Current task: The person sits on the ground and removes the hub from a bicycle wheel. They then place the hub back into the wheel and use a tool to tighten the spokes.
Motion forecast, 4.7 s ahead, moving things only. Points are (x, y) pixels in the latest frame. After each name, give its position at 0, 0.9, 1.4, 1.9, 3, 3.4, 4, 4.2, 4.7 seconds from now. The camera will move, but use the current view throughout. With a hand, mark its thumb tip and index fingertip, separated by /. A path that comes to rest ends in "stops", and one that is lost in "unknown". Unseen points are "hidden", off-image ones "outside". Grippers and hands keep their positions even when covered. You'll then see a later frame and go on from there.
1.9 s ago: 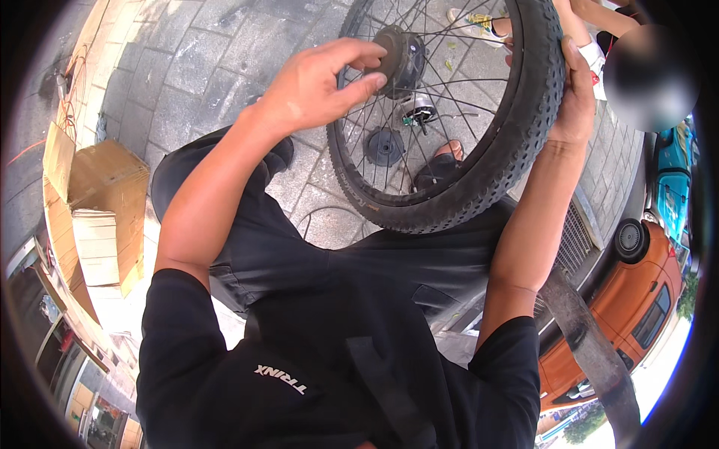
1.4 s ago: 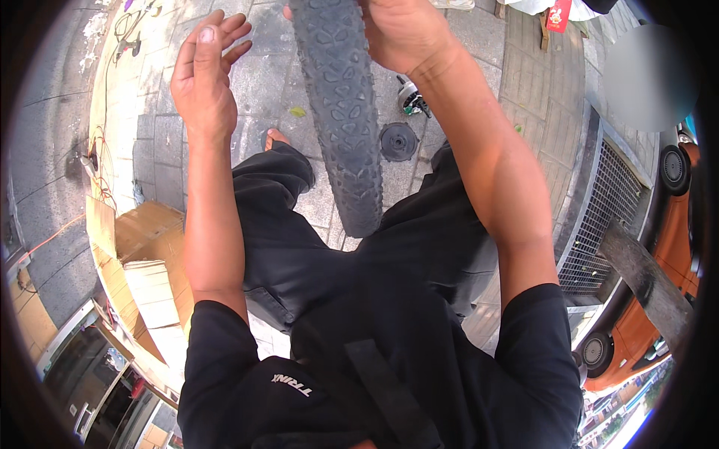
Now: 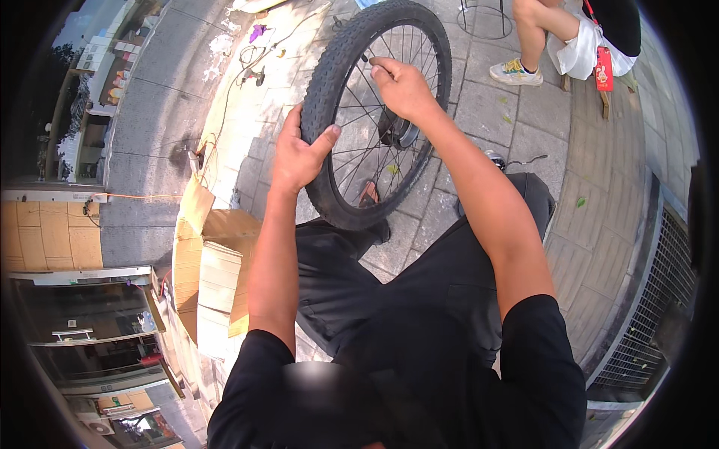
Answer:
bicycle wheel with knobby black tire: (380, 116) (382, 118) (383, 119) (374, 123) (364, 135) (362, 137) (359, 145) (365, 150) (368, 153)
small black valve cap: (365, 58) (389, 63) (392, 67) (389, 67) (386, 76) (385, 74) (396, 75) (421, 97) (468, 146)
left hand: (335, 127)/(312, 106) (351, 135)/(322, 104) (353, 137)/(325, 104) (350, 140)/(324, 108) (345, 147)/(320, 115) (344, 149)/(320, 118) (337, 146)/(317, 117) (324, 143)/(300, 112) (313, 137)/(298, 105)
right hand: (375, 68)/(371, 61) (397, 69)/(392, 62) (398, 62)/(385, 64) (395, 63)/(383, 67) (392, 65)/(384, 72) (391, 66)/(381, 73) (403, 69)/(393, 78) (427, 82)/(417, 93) (468, 149)/(473, 153)

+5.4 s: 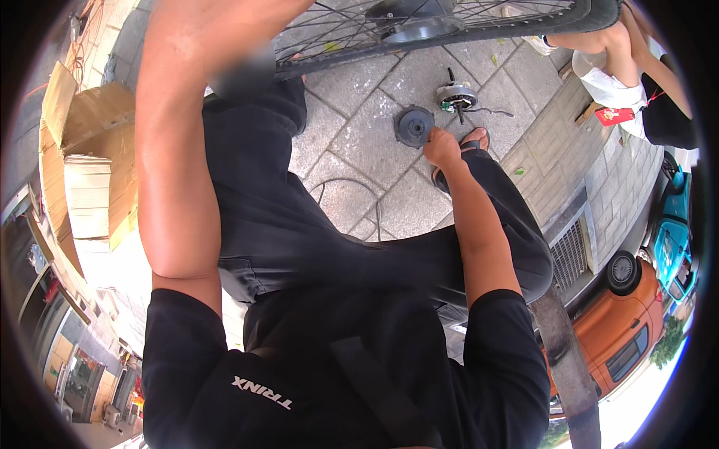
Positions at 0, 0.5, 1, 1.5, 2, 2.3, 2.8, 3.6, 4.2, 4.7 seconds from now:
bicycle wheel with knobby black tire: (416, 22) outside (403, 12) (377, 13) (372, 7) (376, 25) (375, 48) outside outside hidden
small black valve cap: (432, 113) (419, 130) hidden hidden hidden hidden hidden hidden hidden hidden
left hand: outside outside outside outside outside (394, 23)/outside (388, 50)/outside outside outside unknown
right hand: (429, 142)/(430, 138) (419, 134)/(422, 130) (413, 141)/(414, 143) (430, 85)/(428, 83) (616, 44)/(628, 37) (599, 4)/outside (593, 29)/(571, 25) unknown

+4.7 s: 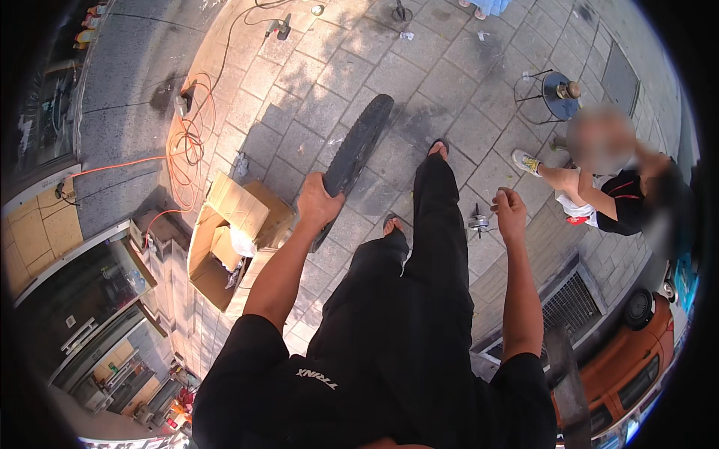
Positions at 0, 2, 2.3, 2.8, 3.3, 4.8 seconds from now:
bicycle wheel with knobby black tire: (352, 163) (360, 103) (360, 102) (363, 83) (355, 84) (339, 159)
white plastic tool caddy with tools: hidden outside outside outside outside (473, 187)
left hand: (339, 192)/(322, 177) (356, 126)/(323, 144) (357, 121)/(321, 141) (366, 100)/(339, 117) (353, 112)/(332, 124) (324, 184)/(300, 174)
right hand: (499, 192)/(496, 190) outside outside outside outside (489, 198)/(492, 192)

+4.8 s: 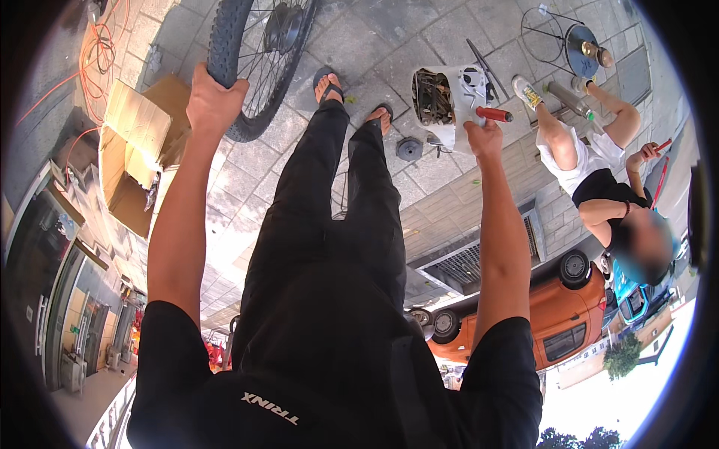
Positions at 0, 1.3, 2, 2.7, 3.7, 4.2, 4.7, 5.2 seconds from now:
bicycle wheel with knobby black tire: (267, 39) hidden (302, 134) (302, 122) (306, 99) (306, 96) (311, 115) (313, 125)
right hand: (467, 122)/(472, 115) (462, 112)/(476, 102) (425, 142)/(431, 133) (432, 86)/(437, 78) (480, 133)/(482, 125) (473, 113)/(473, 105) (472, 93)/(477, 87) (473, 92)/(475, 91)

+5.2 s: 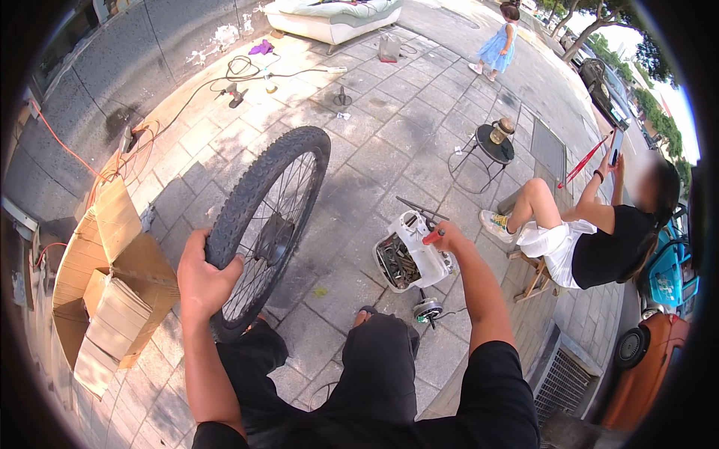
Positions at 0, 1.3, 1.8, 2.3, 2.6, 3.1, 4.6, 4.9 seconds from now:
bicycle wheel with knobby black tire: (267, 233) (251, 237) (267, 240) (263, 240) (254, 244) (262, 243) stops
left hand: (234, 257)/(212, 234) (223, 244)/(202, 222) (234, 246)/(215, 224) (224, 225)/(203, 211) (206, 225)/(191, 217) (206, 225)/(192, 214) (212, 224)/(197, 213) (214, 223)/(201, 214)
right hand: (434, 237)/(435, 237) (284, 289)/(292, 279) (297, 288)/(304, 280) (308, 301)/(309, 294) (296, 320)/(299, 308) (298, 321)/(295, 315) (416, 223)/(418, 219) (411, 229)/(422, 229)

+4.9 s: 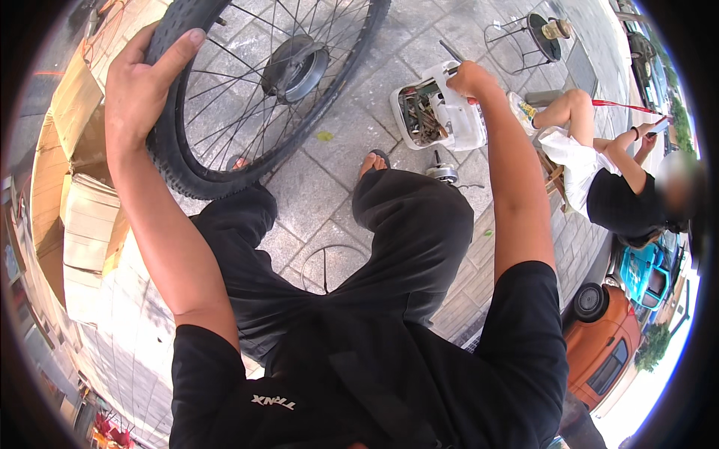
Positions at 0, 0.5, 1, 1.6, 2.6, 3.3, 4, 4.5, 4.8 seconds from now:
bicycle wheel with knobby black tire: (273, 67) (285, 47) (271, 49) (267, 71) (315, 63) (301, 62) (302, 61) (302, 64) (310, 62)
thin metal valve tool: hidden hidden hidden (261, 57) (232, 86) (254, 34) (251, 44) (252, 46) (255, 52)
left hand: (202, 33)/(183, 32) (209, 44)/(184, 33) (209, 45)/(189, 35) (185, 89)/(166, 74) (237, 38)/(210, 9) outside/(240, 1) outside/(240, 14) (273, 0)/(248, 17) (266, 15)/(245, 23)
right hand: (453, 84)/(463, 88) (445, 98)/(455, 89) (471, 59)/(478, 69) (330, 64)/(312, 41) (267, 102)/(259, 89) (271, 45)/(260, 38) (269, 53)/(257, 46) (268, 55)/(256, 46) (272, 63)/(261, 52)

